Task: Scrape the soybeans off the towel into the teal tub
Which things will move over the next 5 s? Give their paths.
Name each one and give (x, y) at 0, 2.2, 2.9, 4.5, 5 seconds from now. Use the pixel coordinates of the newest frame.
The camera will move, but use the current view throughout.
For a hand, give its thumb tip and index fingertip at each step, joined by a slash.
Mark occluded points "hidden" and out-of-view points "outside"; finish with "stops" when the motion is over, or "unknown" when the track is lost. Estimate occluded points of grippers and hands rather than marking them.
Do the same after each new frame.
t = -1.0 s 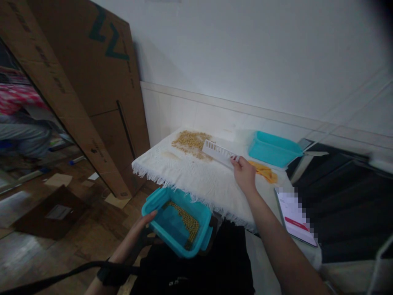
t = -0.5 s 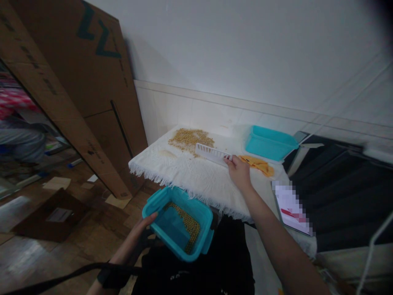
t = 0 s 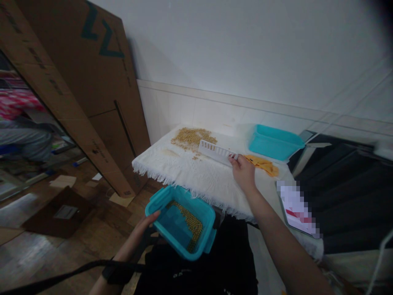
teal tub with latch handles: (182, 221) (181, 223) (181, 223) (177, 216) (176, 214)
white slotted plastic scraper: (217, 152) (212, 157) (212, 158) (206, 163) (205, 169)
right hand: (230, 158)/(232, 164) (224, 159)/(228, 167) (223, 161)/(228, 169) (215, 167)/(218, 172) (215, 174)/(213, 175)

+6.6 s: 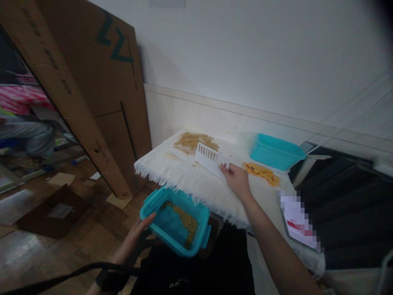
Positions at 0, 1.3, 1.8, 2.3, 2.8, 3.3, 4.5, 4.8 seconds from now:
teal tub with latch handles: (176, 221) (175, 219) (170, 215) (172, 215) (173, 217) (175, 220) stops
white slotted plastic scraper: (212, 161) (205, 170) (195, 172) (194, 190) (217, 158) (220, 165) (214, 168) (194, 167)
right hand: (220, 165)/(222, 175) (215, 178)/(215, 182) (207, 179)/(204, 179) (210, 193)/(203, 193) (227, 165)/(227, 170) (227, 172)/(229, 182) (222, 179)/(221, 183) (202, 181)/(201, 180)

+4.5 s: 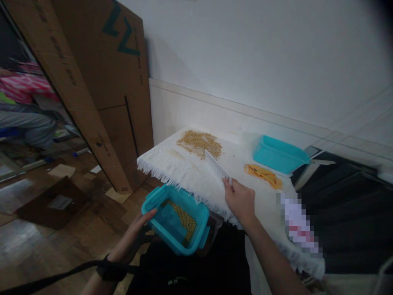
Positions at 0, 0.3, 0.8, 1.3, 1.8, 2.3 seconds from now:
teal tub with latch handles: (177, 219) (176, 218) (178, 220) (179, 221) (178, 226) (183, 230)
white slotted plastic scraper: (217, 168) (197, 166) (191, 160) (202, 165) (190, 153) (210, 144)
left hand: (157, 206)/(159, 204) (156, 206)/(157, 203) (156, 208)/(160, 205) (157, 208)/(161, 205) (157, 210)/(157, 211) (162, 214)/(165, 208)
right hand: (226, 179)/(224, 183) (205, 180)/(203, 179) (196, 173)/(195, 178) (211, 167)/(212, 172) (195, 155)/(199, 158) (213, 149)/(216, 153)

